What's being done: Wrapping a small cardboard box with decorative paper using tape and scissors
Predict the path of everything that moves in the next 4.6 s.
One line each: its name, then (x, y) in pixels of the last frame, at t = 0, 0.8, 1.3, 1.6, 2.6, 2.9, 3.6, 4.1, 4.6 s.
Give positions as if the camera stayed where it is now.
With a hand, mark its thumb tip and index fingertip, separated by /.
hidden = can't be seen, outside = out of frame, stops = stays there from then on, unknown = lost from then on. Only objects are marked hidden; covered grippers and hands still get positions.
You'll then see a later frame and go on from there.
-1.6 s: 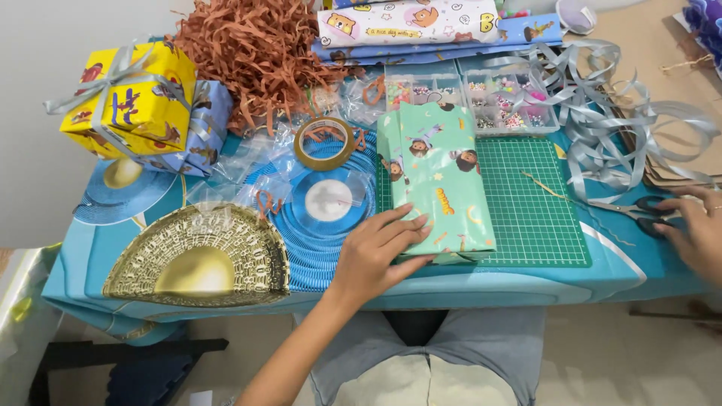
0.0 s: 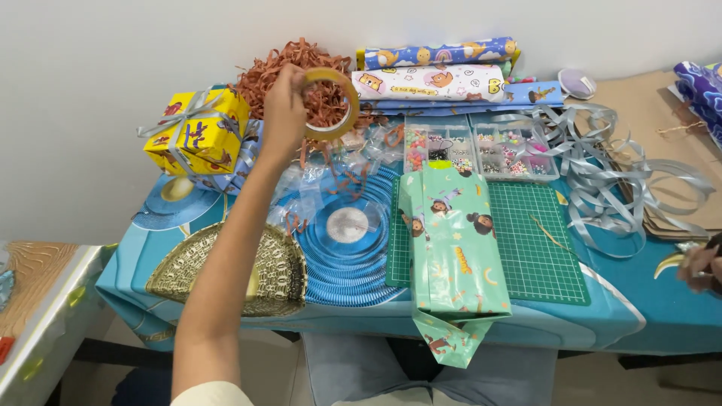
roll of yellowish clear tape: (326, 104) (355, 134) (334, 161) (346, 174) (369, 179) (454, 259) (441, 289) (462, 275) (464, 260)
black-handled scissors: hidden (395, 110) (371, 133) (385, 129) (472, 172) (569, 284) (520, 364) (524, 369) (495, 357)
left hand: (295, 77)/(308, 90) (326, 116)/(337, 122) (300, 144)/(316, 149) (313, 158)/(328, 165) (334, 213)/(345, 191) (384, 271)/(417, 249) (430, 306)/(427, 261) (450, 310)/(423, 303) (427, 277)/(422, 282)

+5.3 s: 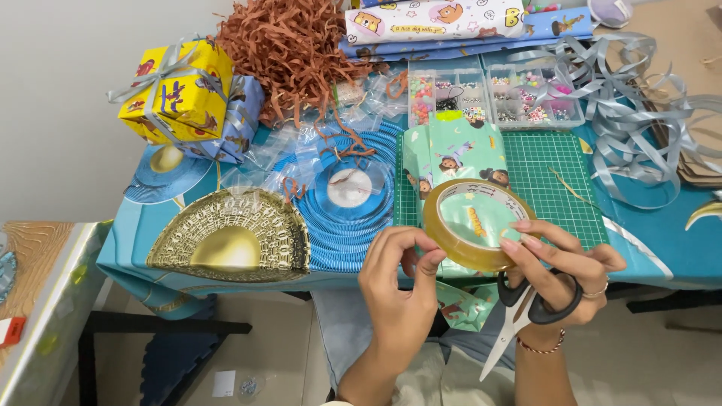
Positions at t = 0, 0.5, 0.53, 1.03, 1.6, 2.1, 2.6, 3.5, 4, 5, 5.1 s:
roll of yellowish clear tape: (479, 224) (479, 222) (479, 221) (490, 197) (516, 263) (566, 279) (554, 292) (480, 240) (484, 140) (432, 122) (428, 116)
black-handled scissors: (518, 317) (513, 305) (512, 302) (502, 279) (632, 303) (655, 291) (630, 253) (573, 211) (601, 122) (472, 229) (470, 223)
left hand: (438, 244)/(435, 254) (447, 250)/(440, 260) (447, 249)/(441, 260) (481, 292)/(471, 299) (542, 281)/(581, 240) (584, 297)/(601, 288) (587, 289)/(618, 275) (526, 164)/(525, 170) (525, 81)/(526, 78) (471, 44)/(458, 55) (464, 44)/(451, 58)
right hand: (524, 241)/(504, 242) (546, 247)/(504, 237) (548, 246)/(505, 236) (524, 215)/(500, 215) (571, 247)/(558, 224) (589, 253)/(561, 228) (553, 227)/(532, 221) (493, 201)/(489, 192) (536, 148)/(527, 113) (493, 237)/(436, 171) (490, 231)/(438, 166)

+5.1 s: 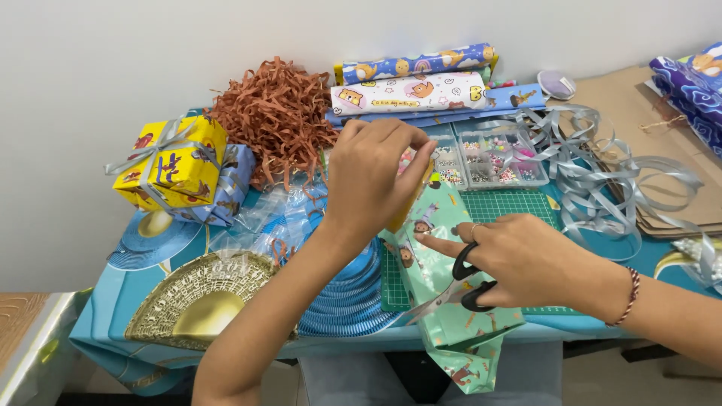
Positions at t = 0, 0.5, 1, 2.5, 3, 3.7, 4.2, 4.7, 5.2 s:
roll of yellowish clear tape: (406, 198) (414, 189) (422, 181) (386, 223) (369, 223) (326, 208) (303, 250) stops
black-handled scissors: (453, 290) (420, 286) (406, 259) (441, 204) (402, 200) (351, 187) (402, 193) (534, 230) (525, 238)
left hand: (432, 142)/(423, 151) (429, 143)/(419, 155) (423, 138)/(418, 146) (395, 170)/(391, 172) (372, 174)/(368, 180) (318, 163)/(314, 169) (321, 150)/(322, 157) (427, 205)/(423, 221) (433, 310)/(401, 283)
right hand: (473, 297)/(420, 236) (431, 288)/(384, 232) (406, 257)/(397, 205) (441, 245)/(496, 231) (407, 234)/(459, 223) (367, 202)/(395, 204) (408, 219)/(433, 211) (543, 208)/(561, 239) (507, 224)/(499, 236)

